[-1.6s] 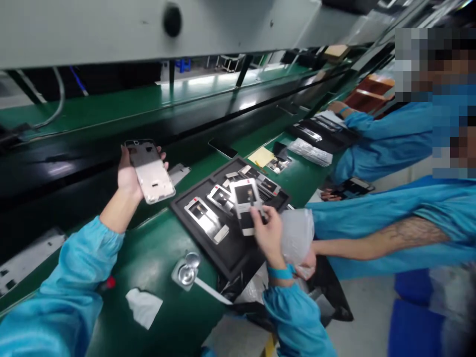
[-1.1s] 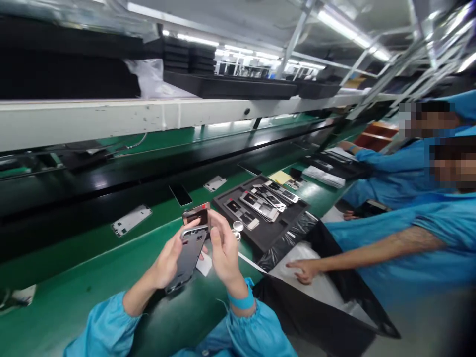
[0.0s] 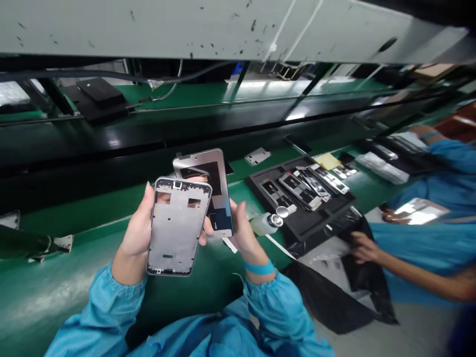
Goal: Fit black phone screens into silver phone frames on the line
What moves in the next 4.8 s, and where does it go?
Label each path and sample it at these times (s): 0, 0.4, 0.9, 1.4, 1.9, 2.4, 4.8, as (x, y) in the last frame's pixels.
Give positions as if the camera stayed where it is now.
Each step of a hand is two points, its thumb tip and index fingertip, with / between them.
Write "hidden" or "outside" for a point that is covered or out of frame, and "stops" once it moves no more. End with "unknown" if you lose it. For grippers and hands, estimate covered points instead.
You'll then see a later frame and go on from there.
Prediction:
silver phone frame: (177, 227) (177, 240) (174, 212) (171, 210) (184, 221) (192, 228) hidden
black phone screen: (207, 190) (253, 210) (227, 227) (208, 223) (190, 212) (189, 226) hidden
left hand: (156, 173)/(209, 187) (141, 183)/(205, 182) (126, 172)/(164, 152) (144, 176)/(163, 157) (180, 209)/(181, 174) (166, 184)/(200, 186) unknown

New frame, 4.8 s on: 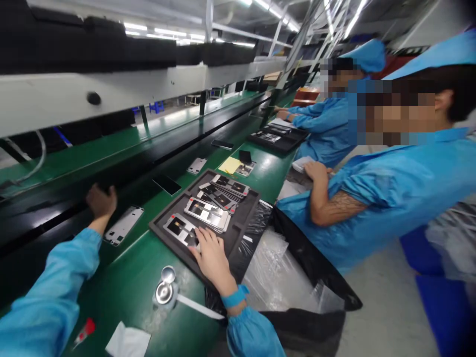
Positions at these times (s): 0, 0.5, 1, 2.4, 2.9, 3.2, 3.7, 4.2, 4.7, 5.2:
silver phone frame: (196, 166) (202, 164) hidden (99, 276) (94, 322) (99, 345) (105, 355) (108, 343) (93, 285) (65, 297)
black phone screen: (184, 232) (199, 244) (189, 235) outside outside hidden outside outside outside outside
right hand: (192, 246)/(193, 231) (197, 258)/(197, 234) (197, 234)/(203, 241) (46, 333)/(68, 329) unknown

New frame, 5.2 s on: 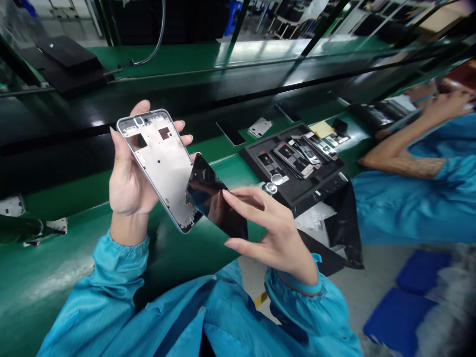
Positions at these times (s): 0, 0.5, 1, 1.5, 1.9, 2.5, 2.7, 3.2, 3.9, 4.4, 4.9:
silver phone frame: (162, 171) (155, 167) (154, 170) (156, 171) (181, 185) (201, 202) (212, 214) (185, 184) (190, 173) (239, 112) hidden
black phone screen: (216, 200) (216, 196) (201, 195) (209, 201) (192, 180) (200, 201) (207, 213) (184, 184) (186, 173) (246, 111) (267, 113)
left hand: (114, 120)/(151, 106) (100, 123)/(138, 95) (100, 125)/(143, 96) (103, 119)/(141, 106) (170, 164)/(169, 135) (180, 143)/(214, 158) (205, 154)/(230, 166) (158, 124)/(175, 133) (140, 128)/(166, 133) (240, 67)/(250, 76) (264, 91)/(255, 87)
right hand: (221, 241)/(216, 191) (230, 248)/(219, 188) (217, 249)/(209, 190) (216, 242)/(211, 191) (187, 217)/(192, 166) (233, 164)/(204, 176) (248, 164)/(230, 198) (218, 202)/(205, 224) (202, 216)/(189, 226) (306, 166)/(271, 170) (273, 174)/(272, 167)

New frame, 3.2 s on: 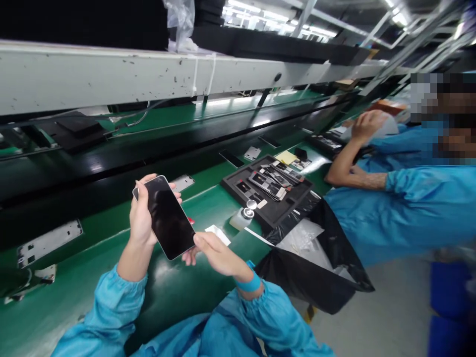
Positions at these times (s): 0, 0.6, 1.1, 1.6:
silver phone frame: (167, 217) (172, 207) (213, 155) hidden
black phone screen: (167, 217) (170, 208) (217, 154) (236, 153)
left hand: (142, 176)/(157, 178) (130, 179)/(151, 178) (206, 127)/(216, 131) (232, 137)/(225, 135)
right hand: (194, 230)/(189, 253) (182, 244)/(177, 258) (270, 192)/(248, 198) (254, 201)/(253, 195)

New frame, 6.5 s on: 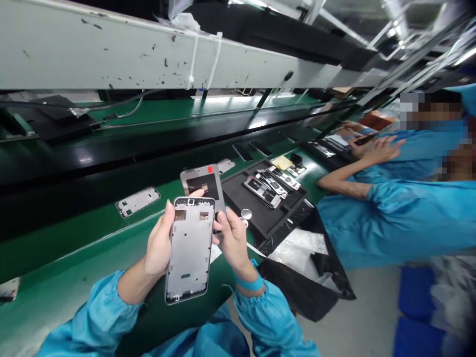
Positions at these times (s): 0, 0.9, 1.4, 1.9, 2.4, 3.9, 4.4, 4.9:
silver phone frame: (190, 249) (164, 215) (178, 263) (181, 257) (156, 220) (159, 211) (171, 215) (189, 244)
black phone screen: (204, 188) (172, 168) (192, 185) (214, 203) (252, 208) (190, 213) (178, 208) (184, 243)
left hand: (171, 197)/(201, 190) (143, 176)/(176, 169) (148, 196)/(195, 188) (151, 200)/(196, 190) (116, 176)/(158, 168) (132, 190)/(144, 169) (158, 200)/(164, 175) (169, 197)/(202, 205)
right hand: (219, 209)/(210, 211) (192, 204)/(195, 210) unknown

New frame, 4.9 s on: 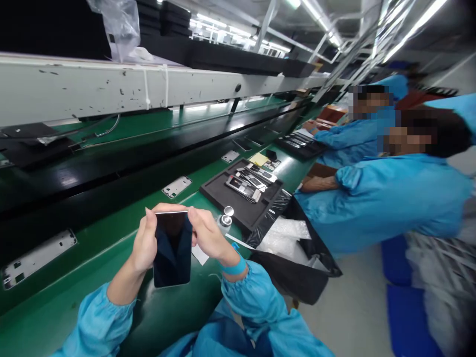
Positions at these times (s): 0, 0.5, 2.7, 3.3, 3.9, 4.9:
silver phone frame: (173, 248) (154, 229) hidden hidden hidden hidden
black phone screen: (173, 249) (158, 227) (192, 175) hidden hidden hidden
silver phone frame: (231, 156) (231, 156) hidden (213, 188) (191, 239) (101, 271)
black phone screen: (244, 188) (244, 188) (246, 189) (266, 191) (187, 215) (145, 202)
left hand: (147, 206)/(181, 209) (119, 187)/(146, 189) unknown
right hand: (189, 209)/(167, 222) (180, 237)/(177, 261) (253, 200)/(251, 193) (271, 186)/(265, 198) (205, 215)/(195, 201) (173, 218)/(164, 217)

